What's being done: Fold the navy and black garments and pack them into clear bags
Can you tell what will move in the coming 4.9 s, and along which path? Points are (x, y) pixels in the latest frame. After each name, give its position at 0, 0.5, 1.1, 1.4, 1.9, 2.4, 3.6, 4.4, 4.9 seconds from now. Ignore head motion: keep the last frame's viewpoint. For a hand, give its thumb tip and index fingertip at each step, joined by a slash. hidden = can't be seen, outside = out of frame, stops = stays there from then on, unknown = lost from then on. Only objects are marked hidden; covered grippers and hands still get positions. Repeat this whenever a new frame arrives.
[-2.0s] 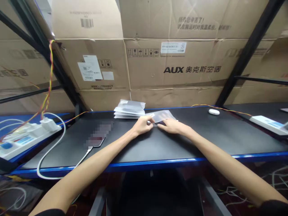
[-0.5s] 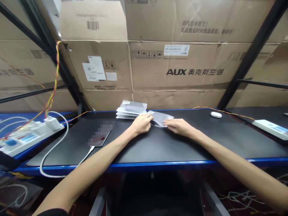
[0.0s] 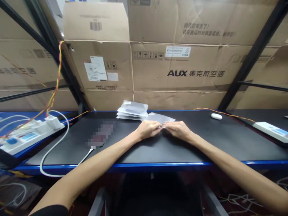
clear frosted plastic bag with label: (160, 119) (160, 120) (165, 125) (166, 125) (166, 128) (141, 102) (137, 106) (134, 105) (134, 105)
left hand: (161, 128)/(161, 128) (162, 130)/(162, 130) (150, 126)/(149, 127) (146, 123)/(146, 125) (154, 129)/(163, 124) (133, 107)/(139, 100) (142, 112)/(137, 101) (153, 134)/(152, 123) (153, 134)/(152, 124)
right hand: (166, 128)/(162, 129) (166, 130)/(162, 131) (178, 135)/(172, 135) (184, 134)/(178, 133) (179, 137)/(173, 136) (174, 138)/(169, 138) (156, 128)/(153, 123) (159, 135)/(156, 124) (159, 135)/(155, 124)

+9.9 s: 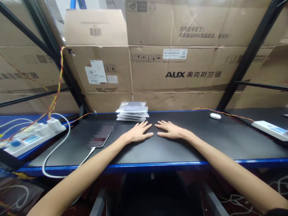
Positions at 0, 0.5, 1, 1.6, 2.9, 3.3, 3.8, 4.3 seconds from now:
clear frosted plastic bag with label: (133, 106) (133, 106) (133, 106) (133, 106) (136, 102) (155, 126) (154, 125) (157, 125)

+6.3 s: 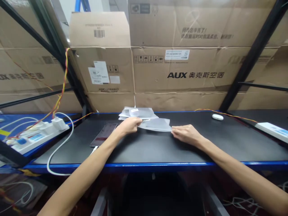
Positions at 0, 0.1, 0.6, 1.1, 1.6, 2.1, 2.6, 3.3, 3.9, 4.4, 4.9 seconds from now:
clear frosted plastic bag with label: (156, 125) (156, 125) (158, 125) (158, 125) (159, 123) (162, 122) (165, 116) (168, 116) stops
navy garment: hidden hidden hidden hidden (160, 129) (160, 140) (162, 138) (169, 140) (168, 136) (164, 137) (164, 137)
left hand: (134, 126)/(138, 128) (135, 125)/(140, 127) (151, 133)/(154, 131) (156, 132)/(157, 125) (153, 131)/(157, 131) (152, 136)/(154, 136) (151, 136)/(155, 137) (163, 146)/(167, 143) (167, 135)/(165, 137) (146, 137)/(149, 137) (163, 143)/(157, 137)

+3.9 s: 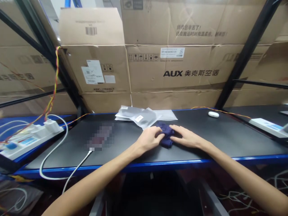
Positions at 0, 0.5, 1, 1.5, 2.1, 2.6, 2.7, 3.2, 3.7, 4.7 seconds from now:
navy garment: (166, 136) (161, 136) (162, 137) (155, 135) (154, 135) (154, 137) (154, 140) (155, 143) stops
left hand: (164, 134)/(162, 136) (143, 137)/(147, 137) (160, 142)/(154, 136) (131, 126)/(133, 121) (132, 131)/(133, 127) (130, 139)/(132, 140) (128, 147)/(131, 149) (137, 137)/(140, 136) (144, 122)/(145, 122) (138, 121)/(132, 125)
right hand: (171, 138)/(167, 127) (178, 137)/(169, 128) (172, 140)/(166, 131) (174, 139)/(168, 131) (175, 139)/(172, 135) (181, 139)/(180, 140) (185, 147)/(182, 147) (179, 133)/(175, 130) (175, 122)/(172, 123) (161, 136)/(158, 132)

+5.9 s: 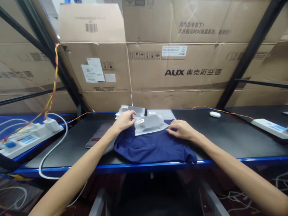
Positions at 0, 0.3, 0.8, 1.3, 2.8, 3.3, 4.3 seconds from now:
black garment: hidden hidden hidden hidden (151, 128) (154, 127) (156, 139)
left hand: (136, 121)/(136, 118) (134, 133)/(137, 131) (136, 133)/(137, 133) (132, 130)/(134, 134) (149, 131)/(150, 125) (144, 128)/(153, 126) (143, 142)/(154, 142)
right hand: (167, 129)/(169, 132) (167, 129)/(172, 133) (142, 138)/(146, 136) (146, 131)/(150, 134) (162, 131)/(164, 133) (167, 126)/(167, 128) unknown

